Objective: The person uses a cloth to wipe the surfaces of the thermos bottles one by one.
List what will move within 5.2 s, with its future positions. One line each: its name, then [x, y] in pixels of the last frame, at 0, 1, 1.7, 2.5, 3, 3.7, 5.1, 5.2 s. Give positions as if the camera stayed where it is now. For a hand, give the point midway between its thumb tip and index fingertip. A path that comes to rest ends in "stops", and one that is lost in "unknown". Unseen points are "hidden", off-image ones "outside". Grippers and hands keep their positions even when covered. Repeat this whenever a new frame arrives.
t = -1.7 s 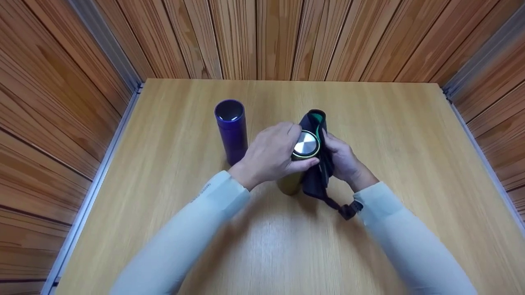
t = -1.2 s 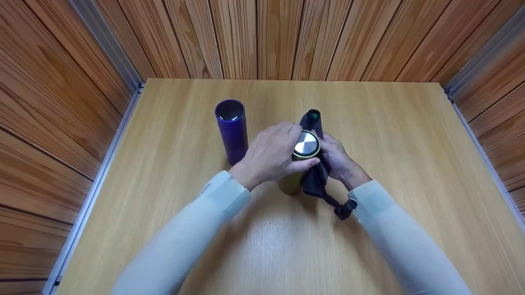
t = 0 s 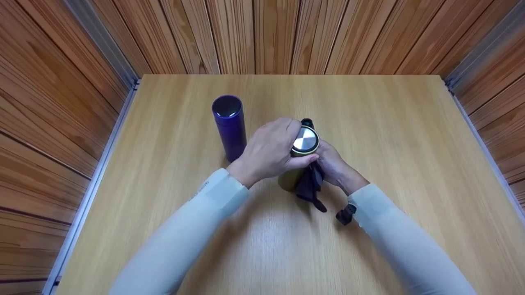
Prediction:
dark gray and green cloth: [312, 171] [314, 181] [318, 183] [318, 181] [319, 158] [315, 172] [312, 185] [312, 186]
right hand: [305, 142] [306, 153] [311, 157] [307, 153] [321, 129] [300, 138] [315, 155] [317, 158]

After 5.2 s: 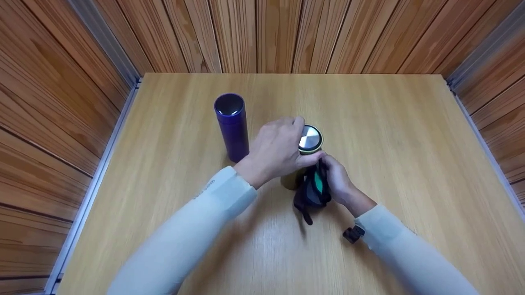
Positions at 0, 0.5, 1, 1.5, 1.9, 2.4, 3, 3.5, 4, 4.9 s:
gold thermos bottle: [300, 158] [305, 156] [303, 148] [298, 145] stops
dark gray and green cloth: [313, 184] [314, 186] [307, 173] [301, 165] [305, 168] [303, 163] [303, 165] [303, 161] [300, 164] [298, 166]
left hand: [315, 140] [317, 141] [311, 128] [307, 134] [309, 132] [307, 131] stops
right hand: [319, 157] [329, 161] [317, 156] [308, 147] [314, 149] [305, 144] [309, 148] [308, 142] [307, 145] [307, 149]

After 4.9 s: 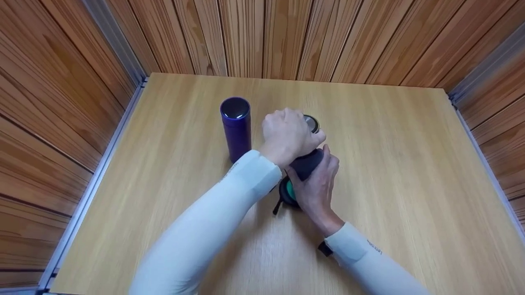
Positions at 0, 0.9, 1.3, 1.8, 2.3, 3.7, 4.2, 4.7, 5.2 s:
gold thermos bottle: [301, 147] [301, 147] [302, 147] [302, 149] [300, 151] [304, 159] stops
dark gray and green cloth: [300, 172] [300, 173] [298, 178] [300, 183] [297, 186] [314, 191] [320, 187] [330, 169] [333, 151]
left hand: [311, 134] [312, 134] [310, 132] [311, 133] [309, 136] [317, 142] [319, 142] [318, 142] [314, 141]
right hand: [310, 156] [310, 156] [310, 161] [312, 164] [309, 170] [318, 172] [326, 166] [340, 151] [335, 131]

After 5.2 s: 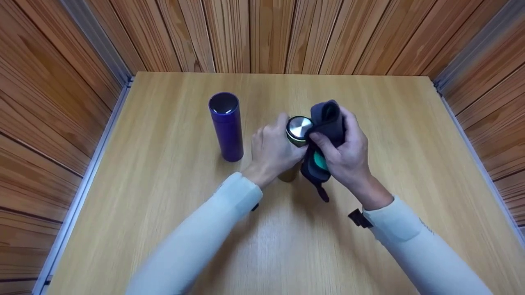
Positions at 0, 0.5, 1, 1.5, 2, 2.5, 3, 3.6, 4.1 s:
dark gray and green cloth: [322, 142] [305, 141] [308, 138] [309, 139] [309, 139] [306, 144] [303, 140] [306, 143] [306, 143]
left hand: [304, 132] [298, 130] [300, 138] [302, 139] [300, 134] [291, 134] [299, 135] [294, 134] [293, 133]
right hand: [323, 121] [293, 122] [296, 116] [307, 117] [292, 126] [290, 121] [298, 113] [291, 122] [290, 119]

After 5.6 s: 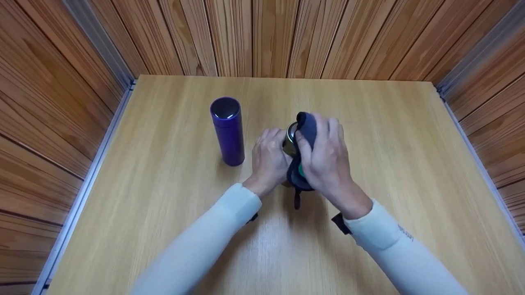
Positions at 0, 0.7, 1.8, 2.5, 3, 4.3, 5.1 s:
gold thermos bottle: [291, 152] [293, 154] [287, 143] [284, 137] [287, 136] [292, 132] [292, 130]
dark gray and green cloth: [304, 153] [314, 157] [322, 160] [330, 161] [329, 168] [328, 165] [325, 169]
left hand: [298, 143] [304, 145] [287, 128] [273, 120] [271, 117] stops
right hand: [308, 125] [320, 130] [323, 141] [339, 141] [352, 141] [353, 144] [352, 146]

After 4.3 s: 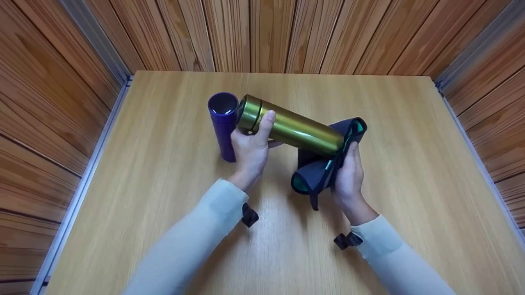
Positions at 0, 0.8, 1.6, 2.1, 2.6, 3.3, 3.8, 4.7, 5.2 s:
dark gray and green cloth: [326, 161] [323, 165] [333, 172] [333, 164] [323, 166] [328, 172] [344, 165] [355, 166] [367, 163]
left hand: [270, 113] [267, 111] [281, 115] [281, 114] [275, 114] [282, 119] [289, 118] [295, 125] [296, 127]
right hand: [351, 139] [351, 141] [336, 141] [345, 138] [354, 140] [351, 144] [360, 143] [366, 145] [371, 143]

